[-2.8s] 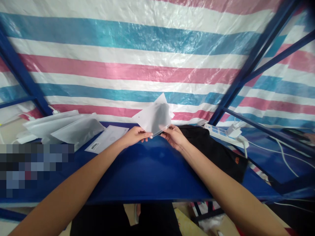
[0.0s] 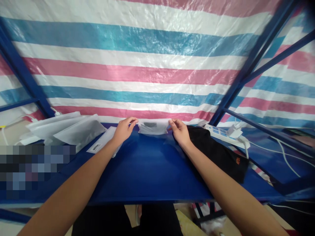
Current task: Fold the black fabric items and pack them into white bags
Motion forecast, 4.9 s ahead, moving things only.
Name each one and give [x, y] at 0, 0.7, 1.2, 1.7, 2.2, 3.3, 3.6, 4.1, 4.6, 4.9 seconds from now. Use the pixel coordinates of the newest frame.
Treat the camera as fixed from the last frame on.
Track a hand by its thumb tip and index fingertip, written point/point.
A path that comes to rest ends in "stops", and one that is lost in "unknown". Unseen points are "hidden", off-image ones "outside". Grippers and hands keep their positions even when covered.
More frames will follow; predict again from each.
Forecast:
small folded black fabric: [152, 125] [139, 107] [96, 114] hidden hidden hidden hidden hidden hidden hidden
small frosted translucent bag: [154, 127] [141, 106] [97, 114] [97, 119] [97, 124] stops
black fabric with orange logo: [216, 151] [216, 151] [216, 151] [216, 151] [216, 151] [167, 154] [164, 149] [163, 151] [152, 154] [152, 157]
left hand: [137, 121]/[138, 121] [127, 122]/[129, 123] unknown
right hand: [170, 120]/[170, 123] [149, 105]/[149, 108] [100, 110]/[100, 114] unknown

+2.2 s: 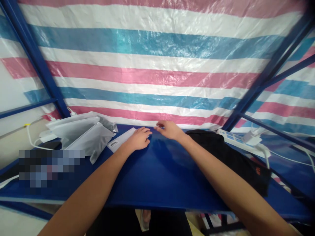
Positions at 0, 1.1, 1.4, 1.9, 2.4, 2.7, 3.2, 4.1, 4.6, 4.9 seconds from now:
black fabric with orange logo: [229, 157] [181, 159] [175, 153] [179, 156] [169, 158] [166, 161] [175, 173] [173, 150] [170, 148] [178, 145]
left hand: [148, 138]/[152, 133] [185, 155]/[187, 154] [209, 170]/[216, 171] [185, 166]/[190, 169] [163, 181]/[166, 170] [176, 215]/[178, 181] [156, 202]/[168, 192] [176, 155]/[176, 142] [172, 150]/[174, 142] [175, 154]/[176, 140]
right hand: [155, 127]/[157, 125] [182, 130]/[186, 129] [185, 135]/[186, 131] [175, 125]/[174, 115] [157, 126]/[156, 127] [180, 169]/[171, 156] [203, 202]/[192, 196] [176, 137]/[179, 136] [180, 159]/[173, 155] [186, 135]/[182, 132]

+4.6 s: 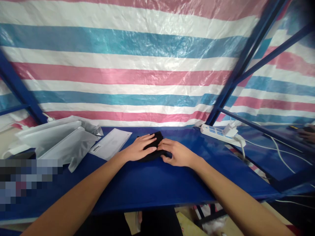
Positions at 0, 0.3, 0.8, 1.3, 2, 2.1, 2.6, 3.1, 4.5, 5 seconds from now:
black fabric with orange logo: [152, 147] [157, 143] [153, 145] [151, 141] [153, 138] [153, 138] [152, 140] [152, 141] [153, 140] [155, 141]
left hand: [155, 148]/[159, 140] [155, 152]/[159, 139] [148, 139]/[142, 129] [152, 152]/[156, 148] [148, 143]/[153, 136] [148, 142]/[153, 137] [148, 140]/[152, 138] [147, 137]/[148, 140] [150, 141]/[150, 142] [149, 145]/[153, 137]
right hand: [163, 156]/[156, 153] [167, 133]/[165, 129] [161, 140]/[162, 131] [159, 153]/[153, 150] [158, 141]/[158, 138] [157, 141]/[156, 139] [157, 141]/[150, 138] [154, 147]/[148, 138] [154, 141]/[150, 135] [153, 147]/[149, 138]

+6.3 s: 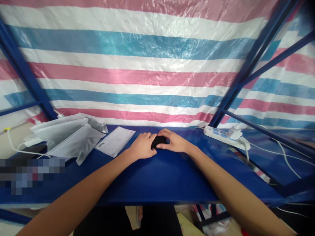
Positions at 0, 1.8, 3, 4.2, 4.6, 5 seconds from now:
black fabric with orange logo: [158, 141] [160, 131] [149, 139] [153, 137] stops
white Rockbros logo bag: [116, 141] [115, 137] [145, 129] [143, 136] [143, 137] [149, 137]
left hand: [153, 148]/[156, 138] [130, 133]/[130, 132] [146, 149]/[150, 126] [146, 144]/[149, 128] [148, 144]/[150, 130] [149, 139]/[152, 130]
right hand: [158, 147]/[156, 138] [164, 130]/[164, 127] [157, 147]/[146, 141] [154, 143]/[154, 131] [158, 141]/[154, 132] [155, 139]/[154, 134]

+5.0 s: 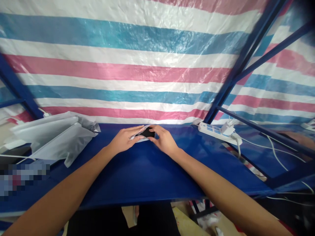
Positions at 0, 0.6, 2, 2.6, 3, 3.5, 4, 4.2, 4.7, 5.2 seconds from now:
white Rockbros logo bag: [141, 136] [138, 135] [145, 133] [148, 135] [147, 138] [148, 136] [146, 134] [144, 133] [139, 130] [142, 132]
left hand: [142, 137]/[146, 128] [137, 130]/[141, 128] [139, 130]/[140, 130] [143, 138]/[149, 134] [144, 139]/[152, 135] [141, 136]/[146, 131] [140, 143]/[142, 129] [136, 138]/[140, 128] [131, 134]/[135, 125] [137, 134]/[142, 130]
right hand: [149, 137]/[147, 132] [144, 143]/[144, 133] [156, 128]/[159, 128] [142, 140]/[138, 136] [148, 137]/[146, 136] [160, 131]/[159, 129] [160, 131]/[158, 131] [159, 133]/[157, 128] [157, 136]/[155, 127] [155, 132]/[153, 129]

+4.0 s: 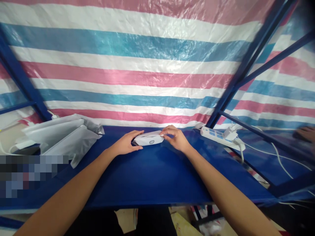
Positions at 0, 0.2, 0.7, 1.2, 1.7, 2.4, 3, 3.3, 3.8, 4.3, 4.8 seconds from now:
small frosted translucent bag: [94, 127] [94, 127] [94, 127] [94, 127] [94, 127] [98, 124] [101, 123] [101, 120] [152, 136] [147, 134] [135, 133]
white Rockbros logo bag: [149, 138] [147, 137] [142, 133] [145, 136] [147, 137] [104, 139] [99, 145] stops
left hand: [142, 147]/[144, 132] [139, 142]/[143, 131] [134, 138]/[138, 129] [139, 137]/[145, 134] [141, 139]/[146, 136] [95, 132]/[98, 125] [104, 118]/[94, 121] [97, 113]/[94, 114] [144, 135]/[150, 134] [133, 132]/[140, 131] [153, 142]/[157, 139]
right hand: [162, 135]/[160, 135] [161, 137]/[159, 131] [159, 140]/[157, 131] [157, 136]/[155, 133] [157, 135]/[154, 135] [159, 136]/[157, 131] [157, 139]/[155, 133] [157, 139]/[155, 134] [157, 137]/[168, 118] [160, 134]/[162, 132] [155, 139]/[154, 140]

